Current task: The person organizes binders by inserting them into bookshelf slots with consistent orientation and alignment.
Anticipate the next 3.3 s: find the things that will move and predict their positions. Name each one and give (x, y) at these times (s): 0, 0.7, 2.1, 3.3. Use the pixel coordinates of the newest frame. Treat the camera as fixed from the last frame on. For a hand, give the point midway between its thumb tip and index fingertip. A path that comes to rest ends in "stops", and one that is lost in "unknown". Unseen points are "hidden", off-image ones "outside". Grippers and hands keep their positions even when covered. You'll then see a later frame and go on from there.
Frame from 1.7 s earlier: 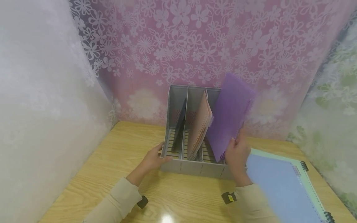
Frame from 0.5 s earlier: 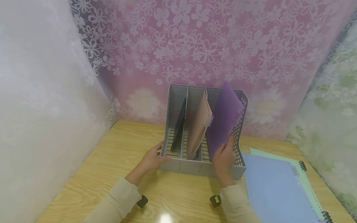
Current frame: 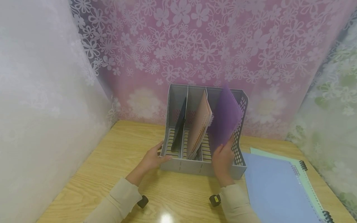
right hand: (231, 138) (228, 135) (289, 169) (296, 190)

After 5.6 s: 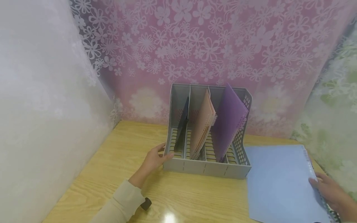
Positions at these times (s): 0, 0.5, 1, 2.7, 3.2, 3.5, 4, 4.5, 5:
blue spiral binder: hidden (287, 176) (296, 169) (283, 149) (277, 135) (274, 128) (256, 123) (241, 121) (240, 121)

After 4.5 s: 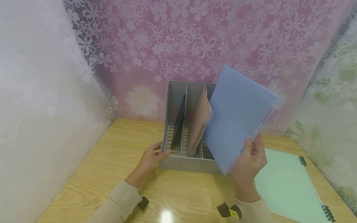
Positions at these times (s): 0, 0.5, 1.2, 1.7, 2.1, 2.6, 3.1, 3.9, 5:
blue spiral binder: (238, 118) (237, 118) (248, 113) (238, 114) (233, 114) (230, 111) (227, 110) (221, 111) (218, 114)
right hand: (255, 131) (254, 131) (262, 132) (254, 129) (247, 126) (244, 126) (239, 122) (231, 119) (224, 128)

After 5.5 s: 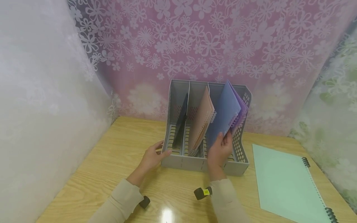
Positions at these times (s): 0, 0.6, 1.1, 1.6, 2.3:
right hand: (228, 129) (236, 131) (245, 136) (259, 145) (288, 155)

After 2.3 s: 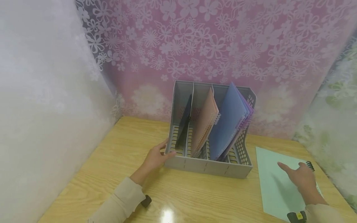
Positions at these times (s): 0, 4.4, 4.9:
green spiral binder: (288, 186) (306, 152) (311, 147)
right hand: (294, 162) (339, 162) outside

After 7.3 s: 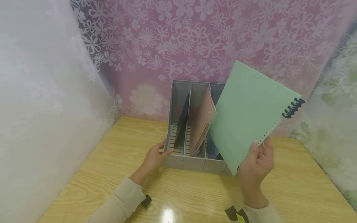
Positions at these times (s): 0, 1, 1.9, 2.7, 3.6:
green spiral binder: (249, 114) (231, 109) (226, 105) (223, 113) hidden
right hand: (260, 135) (237, 121) (231, 120) (224, 129) unknown

